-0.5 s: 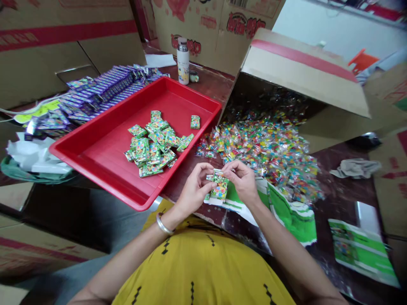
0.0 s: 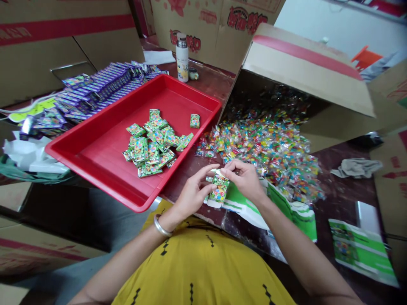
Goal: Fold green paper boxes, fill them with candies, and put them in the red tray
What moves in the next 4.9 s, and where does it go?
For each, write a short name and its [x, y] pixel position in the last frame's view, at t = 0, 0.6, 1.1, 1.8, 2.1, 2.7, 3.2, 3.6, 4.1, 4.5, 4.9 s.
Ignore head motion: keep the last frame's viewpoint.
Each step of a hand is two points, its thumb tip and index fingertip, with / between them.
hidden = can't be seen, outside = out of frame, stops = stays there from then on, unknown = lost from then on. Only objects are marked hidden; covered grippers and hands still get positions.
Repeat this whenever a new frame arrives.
green patterned paper box: [218, 188] [216, 189] [217, 187] [218, 174] [217, 177] [220, 183] [220, 185] [194, 144] [174, 120] stops
small clear packet of colorful candies: hidden hidden [241, 146] [232, 162] hidden hidden hidden hidden hidden hidden hidden
left hand: [216, 187]/[219, 168] [215, 187]/[218, 170] [214, 182]/[205, 178] [216, 183]/[217, 174] [217, 182]/[211, 161] [220, 186]/[213, 168] [218, 188]/[219, 168] [194, 148]/[190, 130] [210, 202]/[206, 169] [222, 197]/[211, 167] [221, 196]/[225, 178]
right hand: [222, 171]/[226, 177] [221, 175]/[223, 179] [238, 147]/[239, 146] [232, 161]/[231, 164] [226, 166]/[220, 159] [225, 171]/[228, 173] [224, 169]/[228, 177] [246, 160]/[244, 151] [213, 169]/[214, 171] [220, 166]/[223, 172] [218, 192]/[219, 182]

